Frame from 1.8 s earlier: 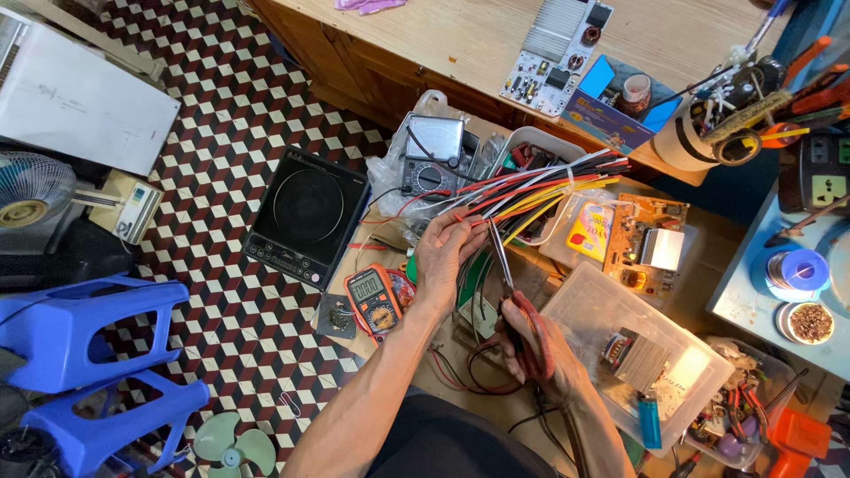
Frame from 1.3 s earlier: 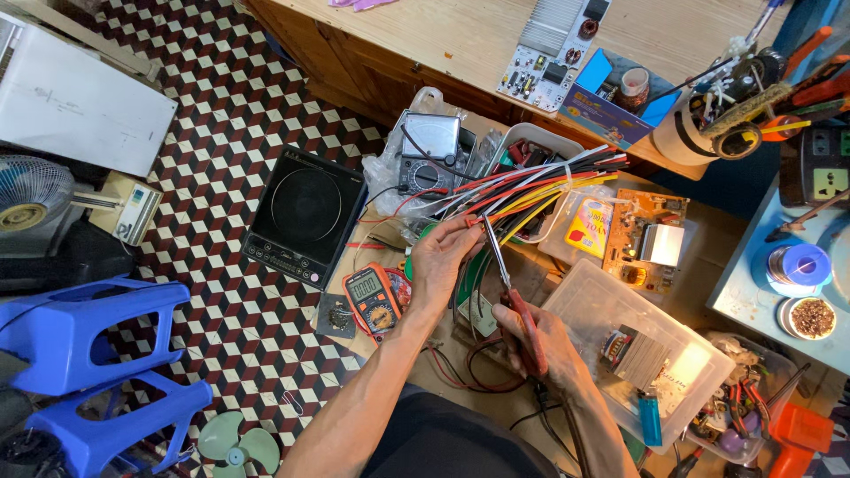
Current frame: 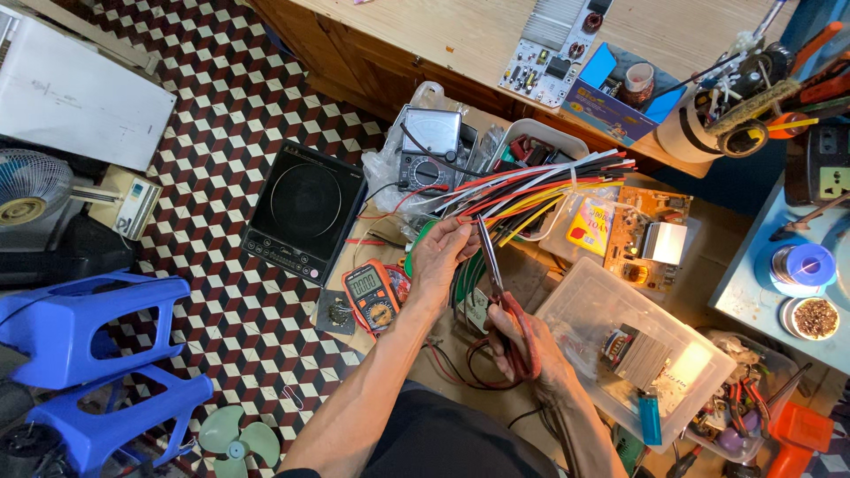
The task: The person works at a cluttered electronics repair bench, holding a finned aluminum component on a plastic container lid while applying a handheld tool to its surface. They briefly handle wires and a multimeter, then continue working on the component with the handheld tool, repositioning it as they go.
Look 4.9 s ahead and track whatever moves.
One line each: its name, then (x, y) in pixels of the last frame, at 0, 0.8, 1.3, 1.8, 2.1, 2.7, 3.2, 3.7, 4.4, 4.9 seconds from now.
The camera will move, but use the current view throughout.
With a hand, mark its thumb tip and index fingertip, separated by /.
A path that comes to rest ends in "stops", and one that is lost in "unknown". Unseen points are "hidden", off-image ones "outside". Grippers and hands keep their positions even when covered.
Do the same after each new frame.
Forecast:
red-handled scissors: (506, 309) (505, 384) (555, 411) (580, 441) stops
finned metal transformer block: (637, 356) (637, 356) (637, 356) (637, 356) (637, 356) (637, 356) (637, 356) (607, 342) (614, 357) (606, 355)
short red heat-shrink sleeve: hidden hidden hidden hidden (626, 427) (634, 432) (616, 380) (644, 357) (619, 351) (624, 355)
left hand: (465, 228)/(467, 222) (436, 214)/(436, 213) (522, 344)/(528, 341) (584, 398)/(590, 405) (586, 401)/(593, 396) (615, 400)/(618, 394) (614, 388)/(606, 358) (578, 350)/(611, 298) (600, 323)/(603, 302) (600, 323)/(597, 320)
right hand: (497, 311)/(492, 329) (494, 413)/(513, 396) (582, 433)/(591, 402) (605, 420)/(598, 401) (641, 452)/(629, 438) (666, 440)/(662, 424) (630, 404)/(619, 391) (652, 369)/(642, 361) (634, 349)/(628, 344) (638, 353)/(632, 348)

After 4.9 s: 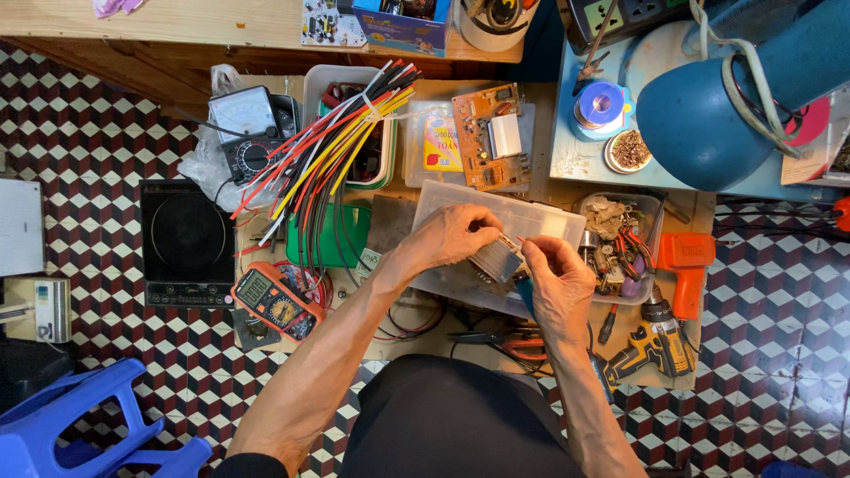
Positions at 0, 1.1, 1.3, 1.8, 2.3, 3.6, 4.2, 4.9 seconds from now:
left hand: (493, 233)/(495, 231) (509, 243)/(510, 231) (511, 244)/(509, 233) (511, 245)/(509, 236) (513, 245)/(509, 238) (512, 246)/(507, 238) (487, 220)/(493, 214) (491, 234)/(486, 230)
right hand: (529, 246)/(526, 243) (531, 237)/(529, 238) (544, 238)/(539, 240) (547, 244)/(539, 254) (542, 241)/(535, 252) (538, 241)/(528, 251) (546, 245)/(529, 250) (550, 257)/(534, 254)

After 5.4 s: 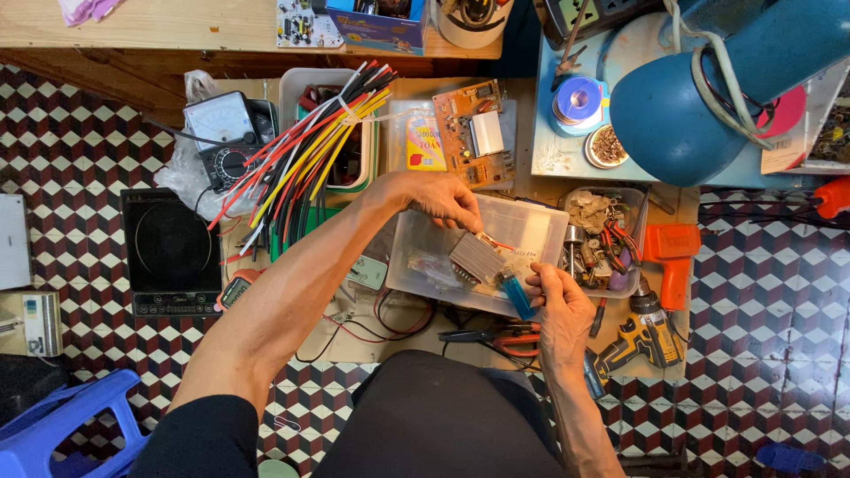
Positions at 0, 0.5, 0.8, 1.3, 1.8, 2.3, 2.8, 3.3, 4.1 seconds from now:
short red heat-shrink sleeve: hidden hidden hidden hidden (474, 190) (461, 191) (471, 222) (473, 224) (484, 232)
left hand: (479, 231)/(472, 230) (482, 235)/(470, 235) (480, 232)/(463, 232) (477, 226)/(469, 226) (475, 209)/(472, 176) (461, 190)/(463, 182) (465, 213)/(468, 210) (467, 218)/(470, 216) (473, 222)/(476, 218)
right hand: (549, 269)/(532, 266) (549, 275)/(534, 270) (552, 276)/(537, 271) (566, 260)/(563, 244) (501, 200)/(497, 184) (497, 201)/(497, 193) (489, 229)/(493, 228) (488, 233)/(489, 231) (502, 230)/(496, 223)

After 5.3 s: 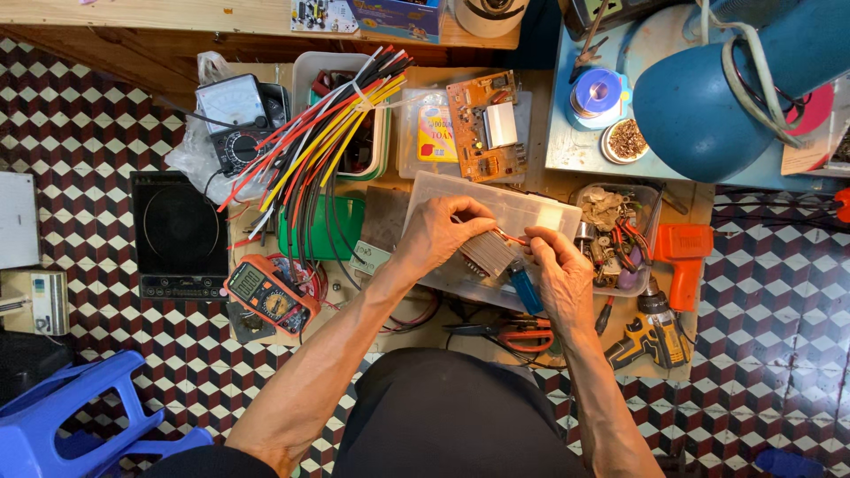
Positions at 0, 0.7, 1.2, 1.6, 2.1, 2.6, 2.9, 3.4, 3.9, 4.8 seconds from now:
blue lighter: (525, 289) (525, 289) (525, 289) (522, 287) (532, 278) (541, 335) (537, 356) (521, 356) (517, 321) (434, 313)
small pale green box: (371, 259) (371, 259) (371, 259) (371, 259) (371, 259) (391, 243) (397, 249) (398, 245) (375, 285) (319, 380)
left hand: (491, 223)/(489, 221) (473, 218)/(473, 214) (480, 217)/(477, 218) (479, 214)/(476, 215) (459, 230)/(457, 220) (394, 235)/(372, 242) (394, 242)/(380, 244) (409, 234)/(383, 247) (384, 275)/(385, 263) (299, 382)/(311, 359)
right hand: (536, 241)/(527, 231) (540, 238)/(528, 228) (548, 249)/(539, 239) (530, 272)/(535, 262) (531, 272)/(541, 250) (562, 300)/(549, 283) (552, 323)/(544, 306) (535, 317)/(526, 303) (515, 276)/(501, 267) (422, 291)/(415, 287)

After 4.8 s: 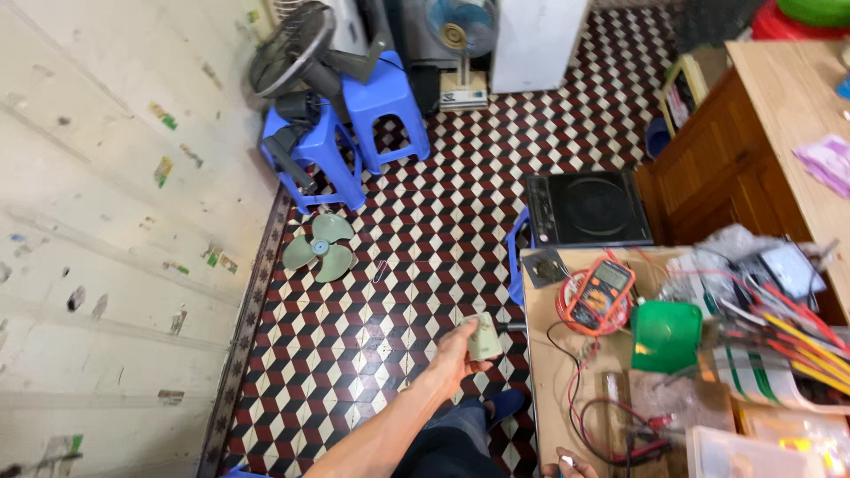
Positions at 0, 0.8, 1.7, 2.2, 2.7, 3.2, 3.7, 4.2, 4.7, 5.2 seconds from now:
blue lighter: (567, 462) outside outside outside outside outside outside outside outside outside
small pale green box: (481, 337) (633, 410) (703, 426) stops
left hand: (473, 317)/(485, 324) (617, 410)/(622, 388) outside outside outside outside outside outside outside outside
right hand: (558, 436)/(551, 425) outside outside outside outside outside outside outside outside outside

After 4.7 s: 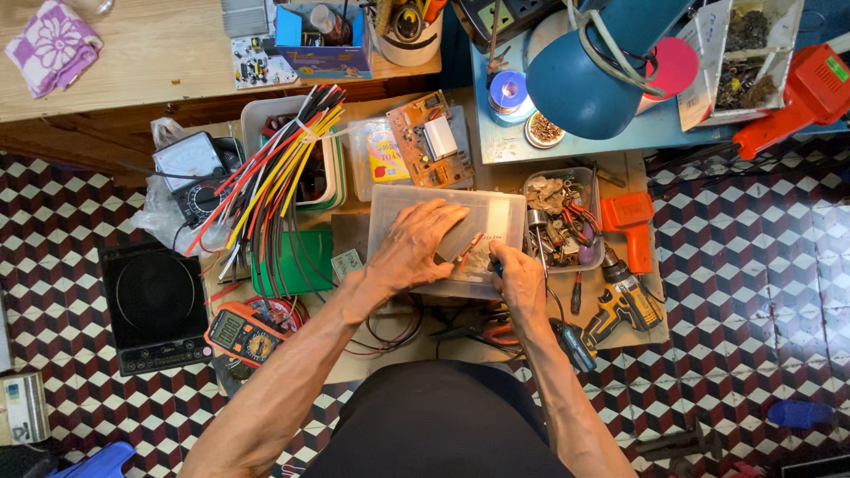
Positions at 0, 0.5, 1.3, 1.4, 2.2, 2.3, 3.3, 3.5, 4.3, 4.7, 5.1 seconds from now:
blue lighter: (497, 267) (489, 262) (489, 263) (490, 262) (499, 253) (495, 259) (514, 277) (501, 298) (477, 283) stops
left hand: (451, 264)/(463, 209) (449, 240)/(464, 186) (426, 239)/(427, 189) (426, 237)/(426, 187) (423, 238)/(424, 188) (422, 238)/(423, 188) (419, 238)/(417, 197) (418, 254)/(410, 217) (409, 264)/(402, 240) stops
right hand: (499, 245)/(487, 261) (498, 245)/(488, 264) (499, 243)/(488, 261) (500, 242)/(490, 262) (509, 231)/(500, 253) (506, 236)/(497, 258) (527, 254)/(506, 267) (507, 274)/(487, 285) (484, 262)/(476, 280) (486, 261)/(477, 280) (484, 256)/(475, 272)

